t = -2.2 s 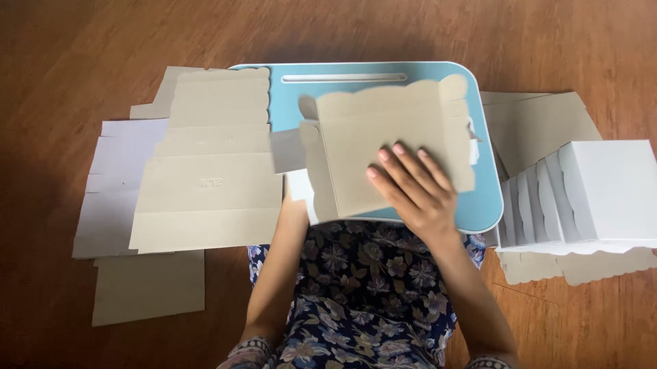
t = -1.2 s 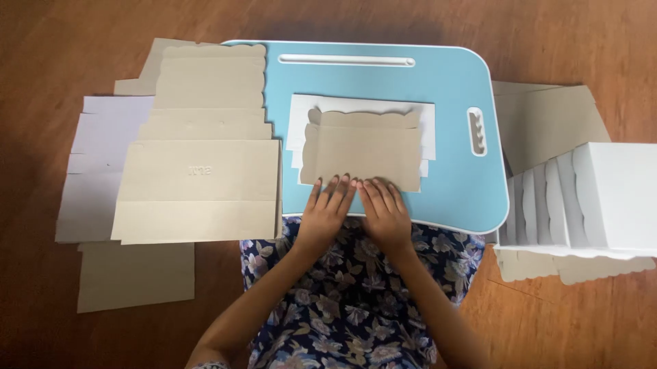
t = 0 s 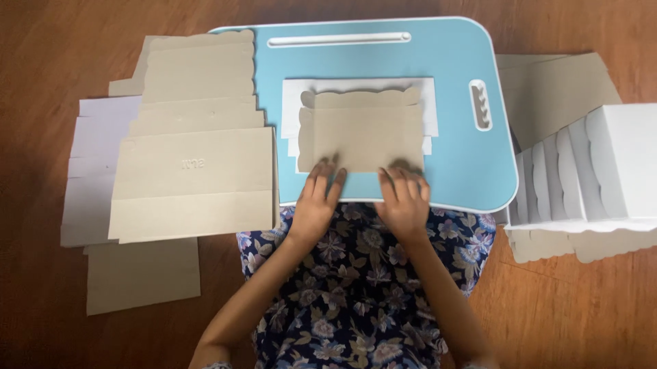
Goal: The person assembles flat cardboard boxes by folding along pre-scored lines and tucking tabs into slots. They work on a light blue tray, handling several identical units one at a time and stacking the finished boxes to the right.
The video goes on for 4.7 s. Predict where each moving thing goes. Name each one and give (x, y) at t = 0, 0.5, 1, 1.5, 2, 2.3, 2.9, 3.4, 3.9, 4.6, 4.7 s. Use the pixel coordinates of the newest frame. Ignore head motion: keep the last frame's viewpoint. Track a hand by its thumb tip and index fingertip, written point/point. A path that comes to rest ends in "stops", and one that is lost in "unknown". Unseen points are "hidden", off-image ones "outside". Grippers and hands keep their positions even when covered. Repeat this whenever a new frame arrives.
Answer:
white and brown cardboard box with scalloped lid: (359, 126) (359, 123) (359, 126) (357, 129) (359, 141) (359, 148) (358, 151) (357, 152) (357, 153) (375, 156) (385, 145)
left hand: (334, 184)/(342, 170) (337, 191)/(336, 172) (339, 212)/(338, 179) (337, 131)/(342, 96) (337, 126)/(343, 125) (345, 156)/(347, 140) (350, 164)/(352, 136) (336, 154)/(331, 134) (324, 147)/(317, 133) (321, 131)/(317, 131) (312, 105)/(304, 105)
right hand: (382, 183)/(382, 172) (381, 183)/(390, 172) (374, 193)/(393, 170) (383, 121)/(376, 84) (389, 130)/(378, 125) (375, 160)/(376, 143) (352, 167)/(354, 141) (363, 160)/(365, 136) (394, 160)/(392, 148) (458, 185)/(464, 109) (497, 216)/(448, 137)

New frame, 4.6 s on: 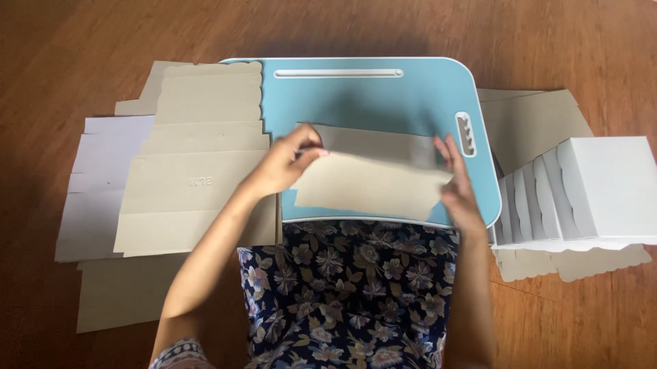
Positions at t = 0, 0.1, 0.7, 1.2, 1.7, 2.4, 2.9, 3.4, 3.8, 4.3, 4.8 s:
white and brown cardboard box with scalloped lid: (372, 174) (381, 164) (366, 148) (389, 128) (379, 130) (382, 126) (384, 126) (384, 126) (386, 125) (380, 124) (380, 128)
left hand: (325, 151)/(321, 151) (319, 129)/(312, 128) (325, 70)/(312, 51) (402, 208)/(397, 204) (364, 179)/(356, 166) (375, 183)/(387, 174) (383, 182)/(387, 178) (370, 192)/(381, 178) (371, 189)/(377, 187) (354, 197)/(371, 186) (355, 208)/(365, 191)
right hand: (444, 200)/(449, 135) (479, 228)/(436, 159) (422, 152)/(425, 148) (422, 173)/(464, 153) (390, 195)/(412, 178) (388, 193)/(396, 192) (389, 192)/(400, 197) (384, 196)/(395, 202) (384, 195)/(396, 203) (388, 195)/(393, 187) (366, 186)/(365, 178)

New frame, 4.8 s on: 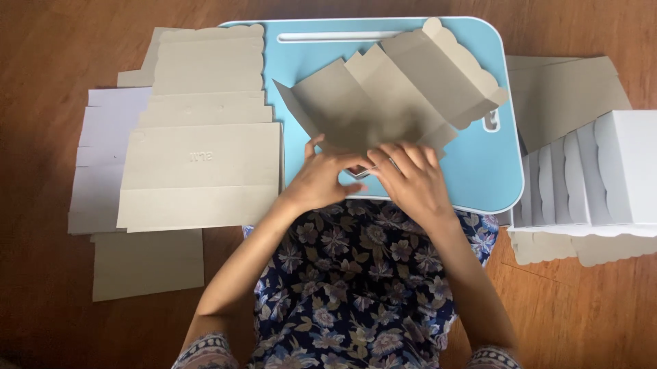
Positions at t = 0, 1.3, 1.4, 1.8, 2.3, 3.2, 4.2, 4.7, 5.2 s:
white and brown cardboard box with scalloped lid: (390, 100) (379, 100) (383, 101) (385, 102) (361, 114) (373, 113) (411, 104) (371, 122) (378, 130)
left hand: (361, 188)/(372, 170) (389, 154)/(400, 126) (398, 151)/(410, 122) (397, 138)/(411, 134) (382, 152)/(399, 140) (378, 174)/(386, 159) (418, 158)/(419, 142) (441, 107)/(454, 96) (393, 206)/(423, 155)
right hand: (373, 165)/(372, 156) (391, 160)/(388, 149) (401, 150)/(399, 144) (388, 154)/(388, 153) (384, 160)/(384, 167) (395, 161)/(399, 156) (362, 182)/(435, 151) (423, 186)/(428, 169) (451, 185)/(471, 166)

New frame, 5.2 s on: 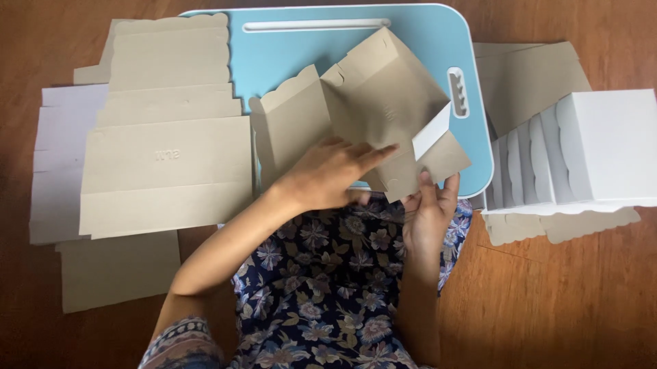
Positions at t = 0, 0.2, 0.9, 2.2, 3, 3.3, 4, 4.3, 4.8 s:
white and brown cardboard box with scalloped lid: (354, 121) (344, 121) (327, 113) (330, 110) (326, 116) (329, 114) (327, 108) (333, 109) (332, 109)
left hand: (372, 197)/(399, 145) (364, 155)/(368, 146) (395, 129)/(417, 116) (391, 150)/(412, 138) (378, 179)/(389, 149) (349, 179)/(364, 149) (353, 151)/(345, 151) (360, 148)/(352, 149) (360, 146)/(357, 144)
right hand: (428, 173)/(447, 154) (417, 177)/(437, 154) (391, 172)/(404, 146) (406, 154)/(401, 146) (404, 154)/(404, 164) (403, 164)/(407, 170) (344, 164)/(344, 167) (348, 159)/(348, 163) (349, 154)/(346, 161)

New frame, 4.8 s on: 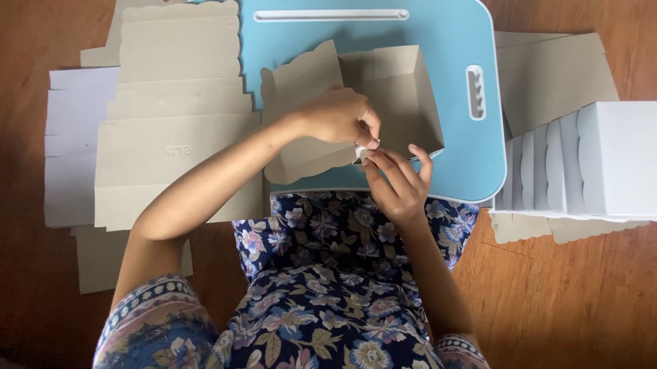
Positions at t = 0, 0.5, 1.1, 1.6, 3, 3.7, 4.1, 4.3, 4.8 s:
white and brown cardboard box with scalloped lid: (350, 109) (350, 108) (350, 107) (348, 90) (360, 106) (334, 121) (337, 112) (332, 118) (330, 125)
left hand: (377, 147)/(374, 145) (369, 144)/(371, 147) (354, 169)/(368, 156) (354, 150)/(357, 132) (301, 92)/(281, 55) (408, 36)/outside (419, 55)/(428, 39) (404, 34)/(405, 30) (379, 53)/(363, 43)
right hand: (366, 157)/(363, 164) (366, 157)/(364, 162) (367, 153)/(366, 163) (367, 150)/(372, 130) (407, 48)/(404, 28) (405, 96)/(420, 43) (421, 64)/(434, 51) (402, 84)/(404, 68) (407, 79)/(407, 74)

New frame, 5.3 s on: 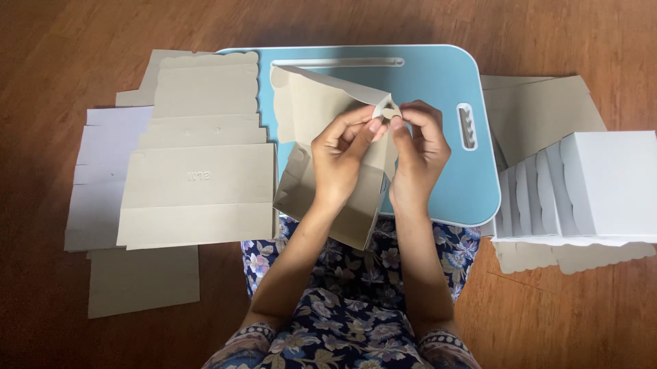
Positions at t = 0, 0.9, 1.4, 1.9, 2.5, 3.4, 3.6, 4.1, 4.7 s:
white and brown cardboard box with scalloped lid: (337, 154) (336, 148) (323, 144) (339, 135) (348, 150) (349, 157) (326, 142) (323, 152) (343, 131)
left hand: (381, 124)/(377, 106) (381, 130)/(381, 115) (375, 125)/(366, 91) (369, 126)/(366, 107) (335, 156)/(338, 153) (305, 205)/(324, 191) (247, 175)/(294, 129) (262, 164)/(267, 140) (326, 177)/(328, 166)
right hand: (396, 116)/(395, 116) (392, 126)/(398, 129) (394, 133)/(380, 109) (390, 132)/(395, 111) (414, 130)/(445, 77) (416, 158)/(429, 143) (396, 150)/(392, 151) (388, 170)/(385, 176) (335, 190)/(332, 194)

